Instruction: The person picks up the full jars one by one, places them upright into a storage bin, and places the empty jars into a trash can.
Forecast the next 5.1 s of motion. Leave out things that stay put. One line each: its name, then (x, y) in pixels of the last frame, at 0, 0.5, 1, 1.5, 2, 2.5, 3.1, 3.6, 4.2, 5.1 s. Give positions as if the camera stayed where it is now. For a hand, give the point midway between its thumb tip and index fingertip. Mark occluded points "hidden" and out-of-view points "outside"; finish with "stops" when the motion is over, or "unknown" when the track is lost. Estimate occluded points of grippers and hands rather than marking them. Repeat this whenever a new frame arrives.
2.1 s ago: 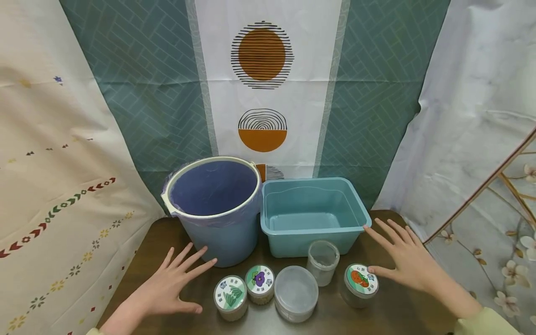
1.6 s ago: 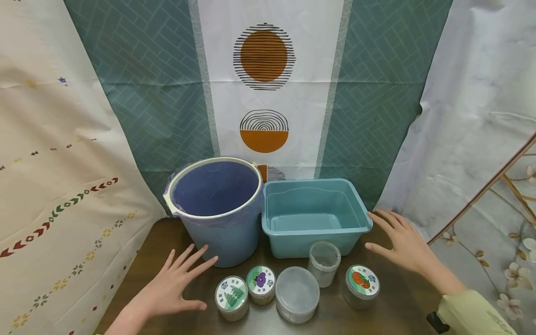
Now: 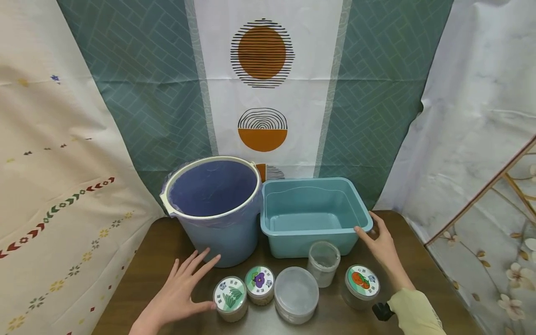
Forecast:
filled jar with green tree picture on lid: (230, 299) (230, 299) (230, 299) (235, 300) (236, 302) (233, 299) (254, 259) (276, 222) (289, 195) (287, 193)
left hand: (216, 282) (221, 285) (236, 294) (243, 299) (241, 300) (237, 298) (261, 258) (286, 218) (298, 191) (294, 186)

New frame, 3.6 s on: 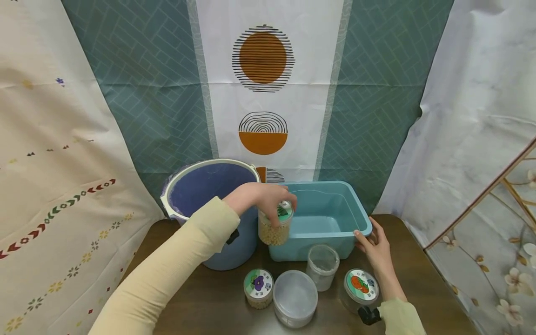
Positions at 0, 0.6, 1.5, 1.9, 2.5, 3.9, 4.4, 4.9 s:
filled jar with green tree picture on lid: (276, 224) (288, 198) (287, 196) (287, 195) (286, 220) stops
left hand: (285, 220) (298, 194) (293, 189) (292, 189) (296, 187) (297, 206) (285, 230) (269, 255)

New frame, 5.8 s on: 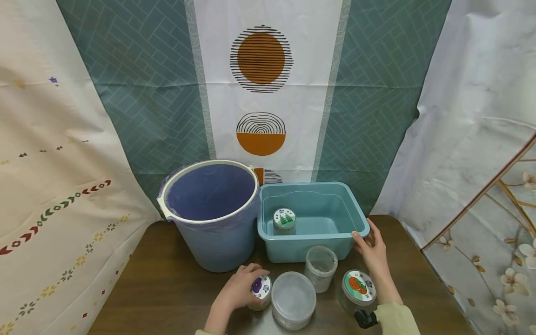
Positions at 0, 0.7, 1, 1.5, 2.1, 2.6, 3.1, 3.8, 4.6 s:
filled jar with purple flower picture on lid: (259, 291) (261, 293) (260, 293) (253, 281) (260, 256) (275, 237) (292, 212) (310, 199) (318, 196)
left hand: (264, 291) (265, 294) (263, 295) (257, 283) (267, 257) (283, 239) (300, 212) (317, 196) (325, 192)

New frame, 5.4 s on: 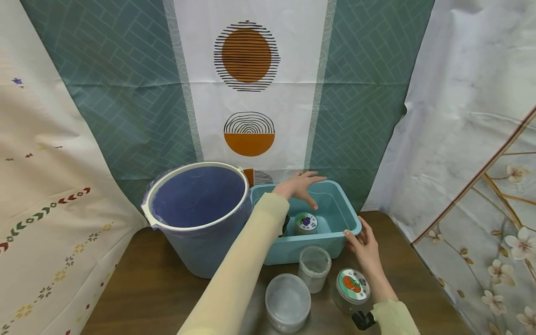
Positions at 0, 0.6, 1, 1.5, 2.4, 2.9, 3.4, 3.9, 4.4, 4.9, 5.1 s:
left hand: (320, 193) (320, 195) (317, 200) (298, 203) (214, 208) (195, 223) (187, 233) stops

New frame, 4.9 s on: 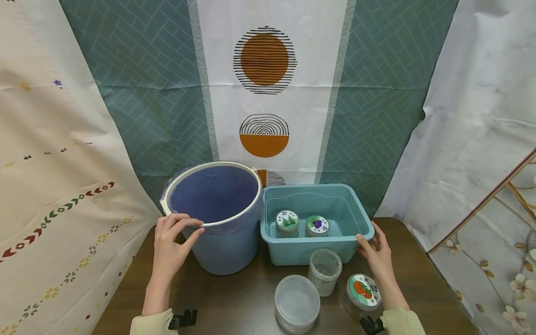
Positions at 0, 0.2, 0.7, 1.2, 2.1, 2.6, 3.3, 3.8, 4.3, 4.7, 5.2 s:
empty clear jar with orange fruit picture on lid: (362, 296) (362, 296) (362, 296) (362, 296) (362, 296) (359, 298) (361, 299) (370, 292) (364, 279) (354, 257) (315, 212)
right hand: (364, 228) (364, 227) (364, 227) (374, 234) (348, 279) (348, 294) (357, 298) (365, 291) (360, 278) (347, 254) (309, 211)

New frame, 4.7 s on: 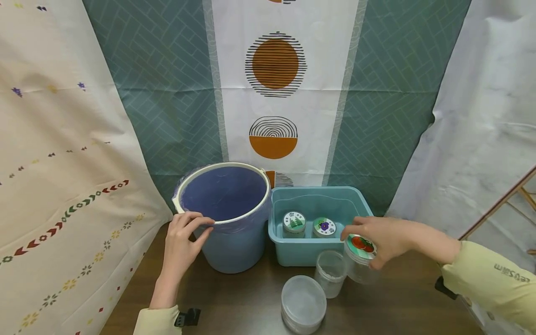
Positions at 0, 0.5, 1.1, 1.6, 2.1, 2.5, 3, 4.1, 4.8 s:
empty clear jar with orange fruit picture on lid: (361, 258) (323, 212) (268, 177) (240, 167) (225, 174) (228, 173) (228, 176) hidden hidden
right hand: (354, 255) (317, 211) (259, 174) (229, 164) (213, 170) (217, 169) (217, 170) (224, 171) (235, 169)

